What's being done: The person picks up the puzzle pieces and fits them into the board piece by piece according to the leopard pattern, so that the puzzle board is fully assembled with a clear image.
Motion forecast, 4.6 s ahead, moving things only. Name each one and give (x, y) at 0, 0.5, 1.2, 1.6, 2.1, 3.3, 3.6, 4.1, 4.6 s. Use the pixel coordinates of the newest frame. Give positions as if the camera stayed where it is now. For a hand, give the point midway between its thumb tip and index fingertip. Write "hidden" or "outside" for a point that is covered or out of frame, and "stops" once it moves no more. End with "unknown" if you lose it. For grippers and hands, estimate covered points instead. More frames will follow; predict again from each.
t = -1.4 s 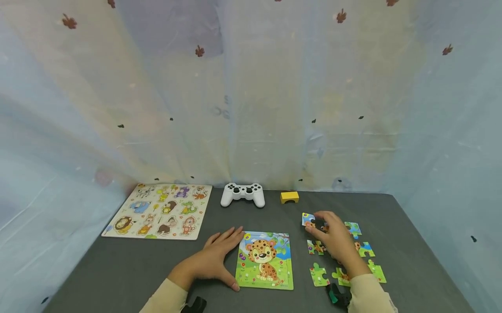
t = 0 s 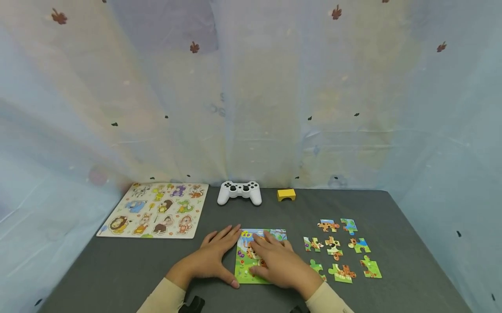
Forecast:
leopard forehead puzzle piece: (328, 225) (328, 225) (328, 225) (328, 225) (328, 225) (326, 218) (314, 218) (276, 237) (263, 237)
right hand: (246, 257) (241, 251) (293, 214) (338, 202) (342, 209) (328, 218) (317, 218) (281, 233) (265, 232)

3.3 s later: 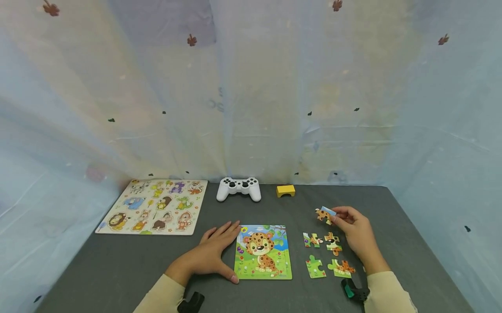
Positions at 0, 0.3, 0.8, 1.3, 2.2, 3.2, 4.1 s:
leopard forehead puzzle piece: (325, 215) (314, 215) (276, 234) (262, 234) stops
right hand: (328, 214) (317, 214) (280, 230) (265, 229) (252, 251) (301, 206) (369, 199)

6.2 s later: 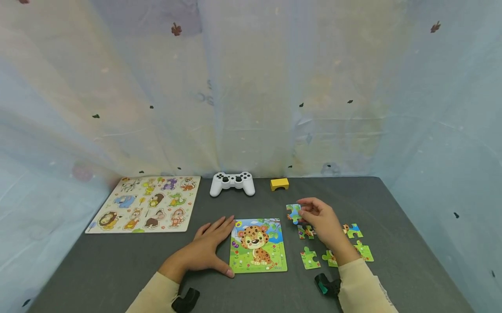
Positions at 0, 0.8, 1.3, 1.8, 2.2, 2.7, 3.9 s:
blue corner puzzle piece with green tree: (294, 212) (273, 226) stops
right hand: (296, 208) (272, 222) (264, 239) (262, 242) unknown

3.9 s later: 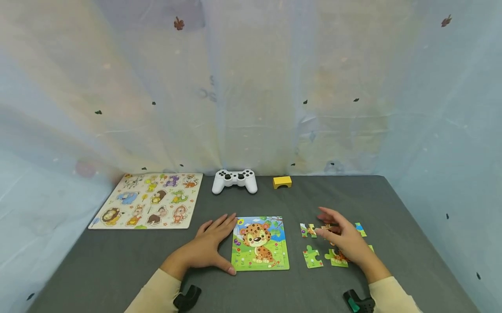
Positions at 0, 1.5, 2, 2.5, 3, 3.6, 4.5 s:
puzzle piece with flowers and leopard cheek: (308, 230) (276, 239) (253, 239) (247, 238) (241, 240) stops
right hand: (316, 219) (277, 237) (251, 239) (247, 239) (235, 260) (231, 260) (261, 233)

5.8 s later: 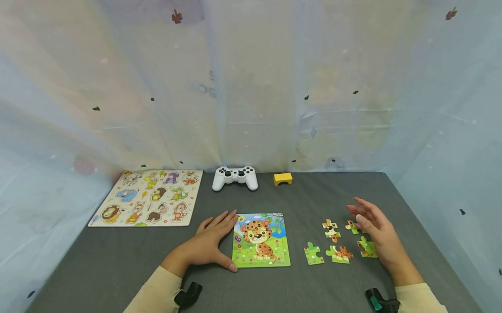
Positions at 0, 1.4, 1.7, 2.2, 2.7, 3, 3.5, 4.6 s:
leopard face puzzle piece: (332, 230) (339, 225) (327, 227) (301, 235) (267, 238) (259, 235) stops
right hand: (353, 208) (335, 220) (324, 223) (299, 233) (268, 236) (259, 234) (258, 237) (249, 256)

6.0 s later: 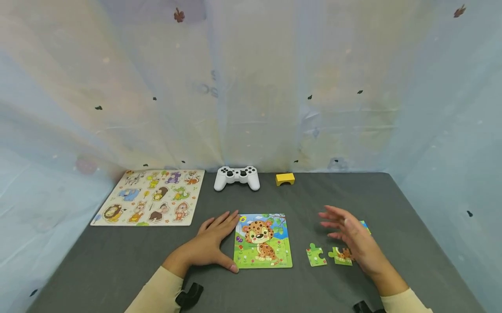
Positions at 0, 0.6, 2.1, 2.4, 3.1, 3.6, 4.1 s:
puzzle piece with blue pond and grass: (365, 226) (365, 226) (311, 236) (295, 241) (275, 238) stops
right hand: (332, 214) (391, 207) (313, 232) (295, 235) (277, 233) (265, 251) (263, 254)

